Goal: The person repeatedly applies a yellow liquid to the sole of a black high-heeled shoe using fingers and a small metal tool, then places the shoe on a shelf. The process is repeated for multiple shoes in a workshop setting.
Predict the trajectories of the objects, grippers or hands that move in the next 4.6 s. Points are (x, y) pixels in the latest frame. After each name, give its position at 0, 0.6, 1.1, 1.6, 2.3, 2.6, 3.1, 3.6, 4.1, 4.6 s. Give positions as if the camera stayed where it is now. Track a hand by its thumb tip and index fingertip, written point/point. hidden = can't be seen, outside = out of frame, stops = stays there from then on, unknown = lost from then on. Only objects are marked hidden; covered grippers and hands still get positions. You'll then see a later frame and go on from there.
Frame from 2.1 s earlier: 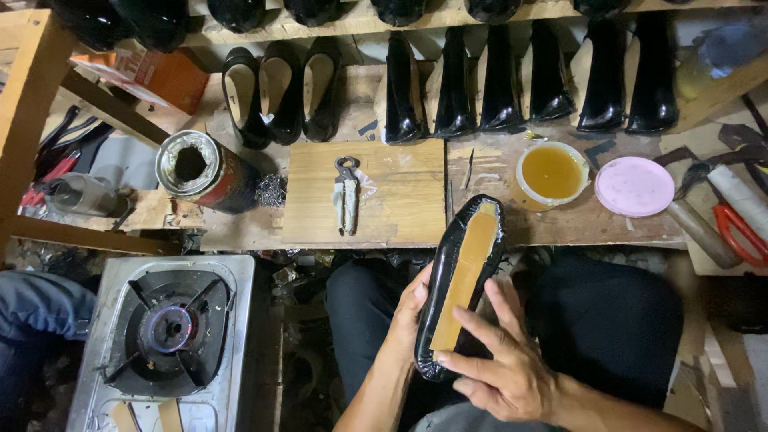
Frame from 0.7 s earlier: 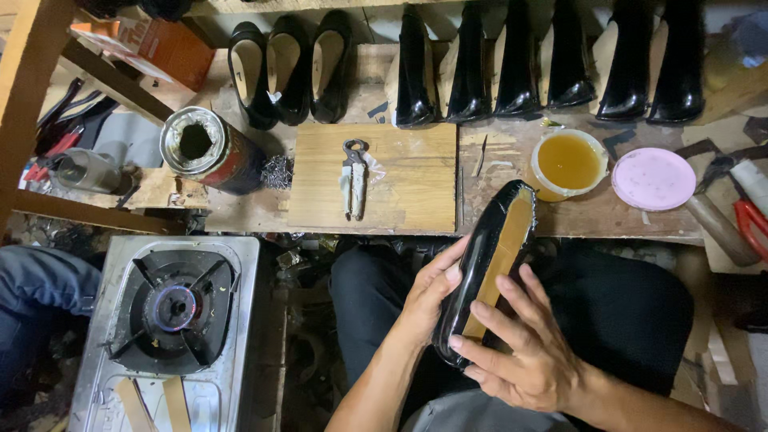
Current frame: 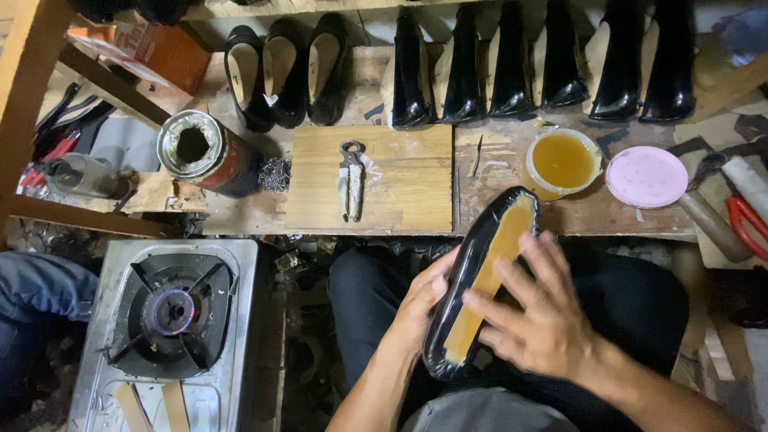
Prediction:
black high-heeled shoe on a wooden last: (480, 281) (459, 262) (473, 296) (440, 220) (363, 70) stops
left hand: (441, 280)/(472, 244) (424, 260)/(449, 228) (435, 285)/(460, 262) (382, 263)/(396, 236) (338, 86)/(346, 84) (335, 94)/(344, 86) (362, 142)/(356, 134) (390, 137)/(375, 123) (362, 126)/(348, 104) (334, 99)/(313, 76)
right hand: (480, 335)/(469, 301) (462, 366)/(451, 329) (565, 227)/(535, 202) (571, 244)/(554, 202) (522, 339)/(521, 312) (518, 336)/(524, 305) (501, 345)/(503, 311) (497, 351)/(501, 320) (495, 346)/(495, 314) (501, 353)/(504, 327)

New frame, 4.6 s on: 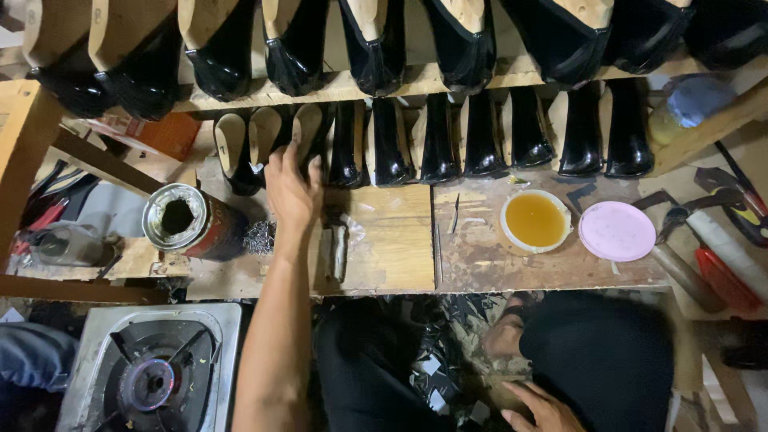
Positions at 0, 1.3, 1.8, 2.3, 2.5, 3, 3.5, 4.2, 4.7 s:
black high-heeled shoe on a wooden last: (308, 134) (418, 355) (455, 379) (461, 391) (458, 388) (459, 386) (448, 384) (444, 373) (450, 384)
left hand: (318, 161)/(297, 141) (396, 337)/(415, 304) (433, 370)/(439, 308) (446, 383)/(451, 320) (445, 386)/(445, 321) (457, 407)/(447, 335) (429, 372)/(430, 311) (427, 358)/(423, 304) (431, 360)/(436, 308)
right hand: (497, 408)/(498, 377) (523, 251)/(540, 225) (493, 349)/(480, 317) (479, 348)/(465, 324) (475, 371)/(460, 347) (495, 354)/(479, 325) (484, 344)/(473, 316) (502, 322)/(497, 310) (472, 368)/(449, 349)

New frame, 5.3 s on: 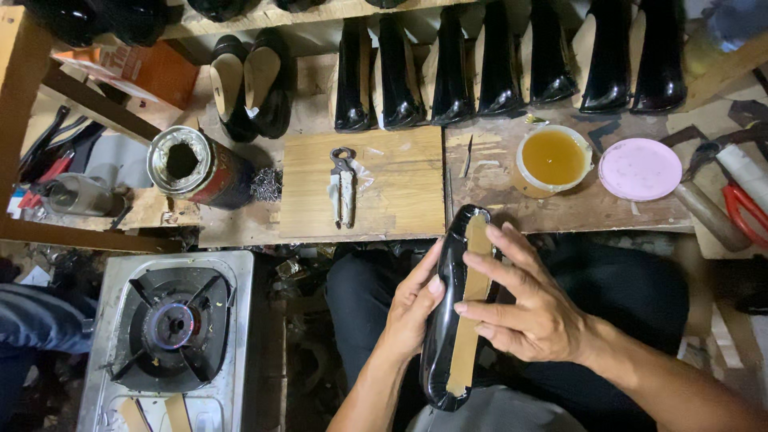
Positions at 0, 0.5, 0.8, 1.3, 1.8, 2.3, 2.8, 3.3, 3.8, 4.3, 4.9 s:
black high-heeled shoe on a wooden last: (457, 307) (425, 274) (430, 275) (451, 256) (465, 255) (482, 261) (480, 263) (471, 253) (438, 238) (441, 297) (456, 293)
left hand: (440, 283)/(444, 243) (392, 262)/(431, 250) (399, 271)/(413, 238) (429, 258)/(427, 216) (442, 249)/(441, 212) (456, 245)/(467, 214) (453, 239)/(470, 213) (451, 239)/(454, 207) (402, 264)/(417, 214) (403, 260)/(475, 265) (426, 287)/(442, 245)
right hand: (480, 324)/(461, 306) (506, 260)/(499, 242) (540, 190)/(558, 165) (480, 351)/(463, 315) (486, 350)/(463, 326) (481, 360)/(457, 337) (488, 357)/(470, 331) (488, 351)/(471, 323) (480, 340)/(520, 266) (529, 215)/(539, 182) (523, 258)/(512, 233)

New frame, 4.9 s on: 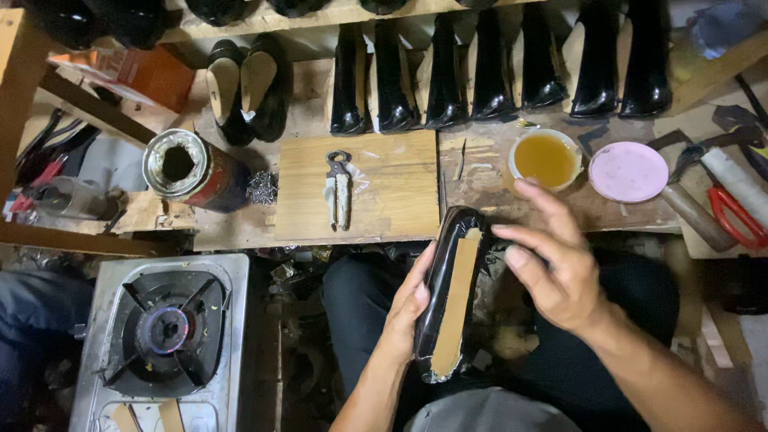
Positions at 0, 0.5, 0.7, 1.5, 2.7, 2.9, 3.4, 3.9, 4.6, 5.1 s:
black high-heeled shoe on a wooden last: (451, 294) (460, 300) (465, 303) (468, 306) (439, 291) (437, 287) (460, 275) stops
left hand: (422, 288)/(437, 247) (434, 292)/(449, 250) (439, 295)/(454, 254) (443, 300)/(453, 256) (406, 282)/(429, 243) (403, 279)/(425, 240) (426, 274)/(439, 232) (430, 268)/(443, 232) (424, 267)/(449, 231) (427, 255)/(442, 226)
right hand: (517, 258)/(505, 234) (491, 265)/(471, 239) (492, 271)/(477, 242) (493, 271)/(481, 246) (527, 197)/(537, 176) (538, 186)/(553, 167) (464, 349)/(446, 315) (473, 326)/(456, 302) (520, 219)/(527, 196) (533, 224)/(535, 230)

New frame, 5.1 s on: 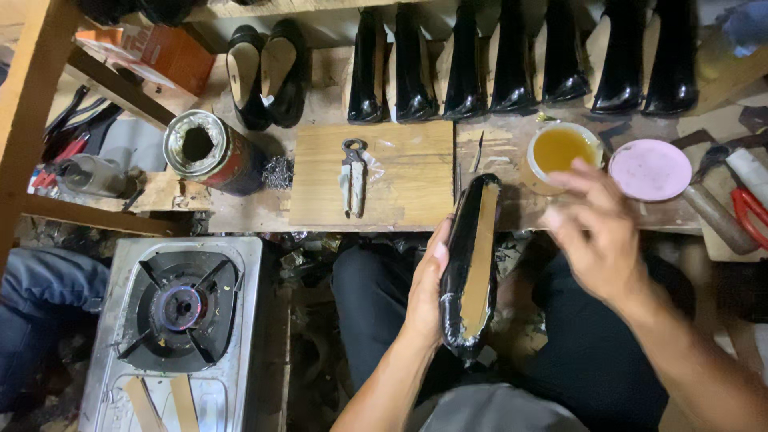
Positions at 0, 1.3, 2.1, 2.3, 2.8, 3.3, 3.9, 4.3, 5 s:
left hand: (439, 245)/(455, 218) (451, 244)/(476, 223) (440, 234)/(479, 233) (441, 235)/(481, 234) (422, 231)/(470, 227) (441, 234)/(481, 232) (440, 229)/(479, 229) (440, 230)/(478, 231) (435, 232)/(454, 212)
right hand: (548, 219)/(550, 226) (482, 348)/(461, 318) (477, 361)/(456, 332) (474, 360)/(457, 330) (550, 185)/(564, 161) (483, 354)/(462, 319) (469, 340)/(451, 318) (477, 345)/(457, 323) (478, 359)/(459, 334)

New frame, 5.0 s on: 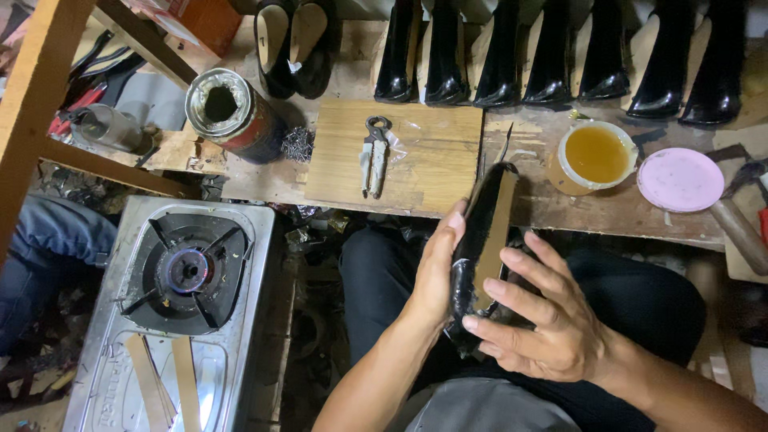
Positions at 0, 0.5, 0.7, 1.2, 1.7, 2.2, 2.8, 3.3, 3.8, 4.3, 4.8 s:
black high-heeled shoe on a wooden last: (482, 250) (483, 240) (486, 241) (448, 226) (474, 260) (445, 235) (442, 229) (407, 243) (391, 250) stops
small thin metal tool: (505, 143) (505, 143) (505, 143) (505, 143) (505, 143) (505, 143) (505, 143) (505, 143) (504, 141) (494, 155) (502, 197)
left hand: (452, 221)/(472, 203) (462, 235)/(459, 194) (466, 240)/(462, 196) (460, 247)/(434, 195) (446, 273)/(462, 238) (460, 239)/(420, 190) (463, 245)/(420, 194) (410, 245)/(374, 206) (396, 256)/(359, 218) (391, 259)/(355, 224) (395, 262)/(363, 224)
right hand: (485, 352)/(470, 325) (489, 327)/(477, 306) (488, 329)/(474, 309) (568, 204)/(579, 180) (555, 244)/(568, 165) (537, 251)/(536, 212) (512, 272)/(510, 241) (528, 225)/(524, 199) (509, 167)/(503, 137) (507, 176)/(508, 145) (556, 182)/(553, 167)

